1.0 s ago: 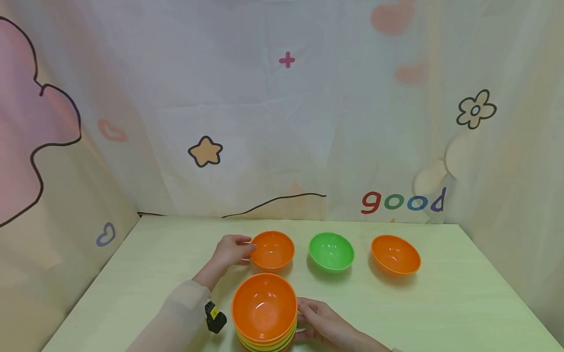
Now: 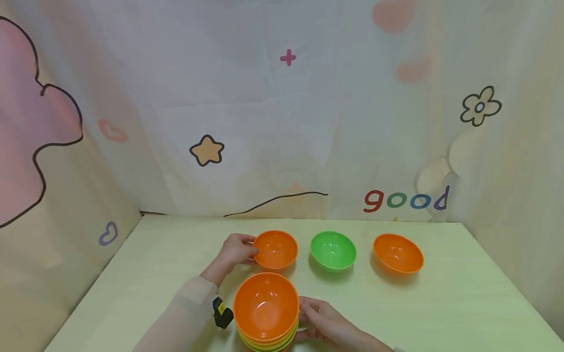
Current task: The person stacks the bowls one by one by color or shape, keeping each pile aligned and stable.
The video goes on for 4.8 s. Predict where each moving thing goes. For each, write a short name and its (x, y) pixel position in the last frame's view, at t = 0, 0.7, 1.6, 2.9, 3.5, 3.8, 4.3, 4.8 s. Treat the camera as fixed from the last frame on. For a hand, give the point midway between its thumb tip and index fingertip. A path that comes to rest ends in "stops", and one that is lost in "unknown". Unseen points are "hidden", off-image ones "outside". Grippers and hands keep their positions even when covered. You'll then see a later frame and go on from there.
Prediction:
orange plastic bowl: (275, 250) (268, 252) (250, 253) (252, 244) (246, 244) (249, 251) (257, 272) (264, 286)
left hand: (262, 242) (256, 243) (240, 240) (245, 226) (239, 225) (243, 230) (253, 246) (258, 256)

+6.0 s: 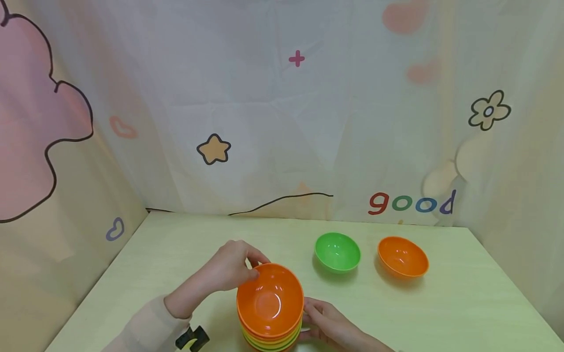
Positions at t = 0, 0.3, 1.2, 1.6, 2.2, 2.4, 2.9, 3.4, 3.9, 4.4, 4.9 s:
left hand: (266, 265) (267, 265) (268, 263) (268, 264) (269, 266) (269, 266) (270, 265) (265, 261) (254, 262) (250, 271) (251, 282)

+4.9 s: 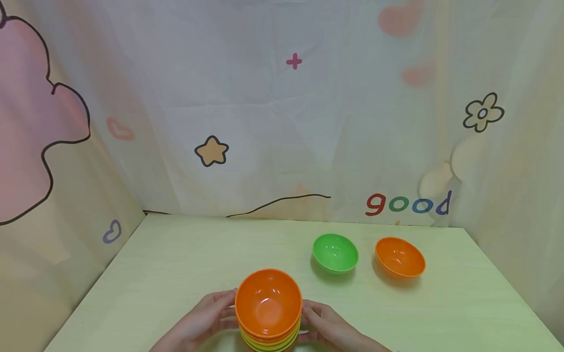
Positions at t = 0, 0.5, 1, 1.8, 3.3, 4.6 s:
right hand: (293, 295) (294, 294) (294, 295) (297, 291) (353, 253) (400, 230)

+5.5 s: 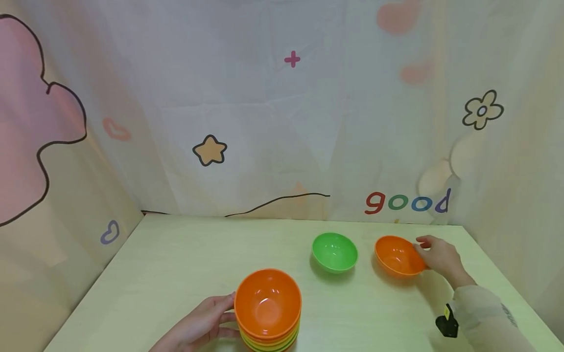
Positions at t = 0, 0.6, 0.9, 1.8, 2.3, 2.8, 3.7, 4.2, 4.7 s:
orange plastic bowl: (400, 256) (400, 256) (399, 256) (400, 256) (399, 256) (400, 256) (400, 259) (396, 268) (383, 277)
right hand: (409, 240) (408, 245) (407, 246) (408, 247) (409, 248) (410, 249) (409, 251) (403, 256) (389, 261)

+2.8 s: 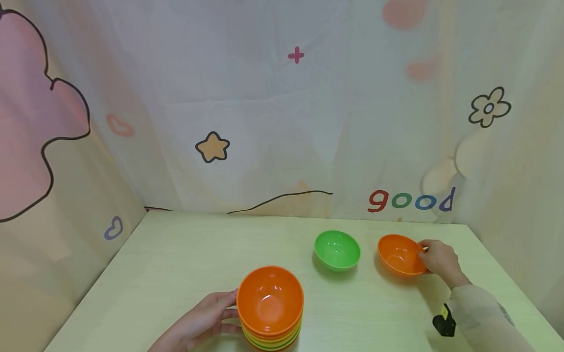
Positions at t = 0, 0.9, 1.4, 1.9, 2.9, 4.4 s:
orange plastic bowl: (403, 255) (403, 258) (399, 267) (386, 275) (363, 282) (314, 272)
right hand: (413, 247) (413, 250) (407, 255) (391, 260) (367, 261) (322, 245)

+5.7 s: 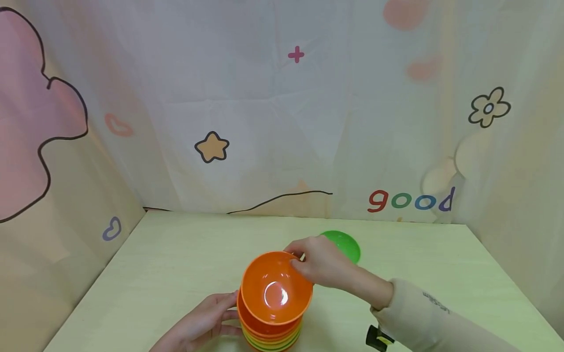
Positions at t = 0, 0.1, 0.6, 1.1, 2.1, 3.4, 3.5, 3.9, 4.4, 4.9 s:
orange plastic bowl: (277, 287) (276, 288) (272, 294) stops
right hand: (289, 256) (288, 256) (284, 259) (284, 259) (282, 262) (281, 264) (281, 263) (279, 262) (283, 253) (298, 244)

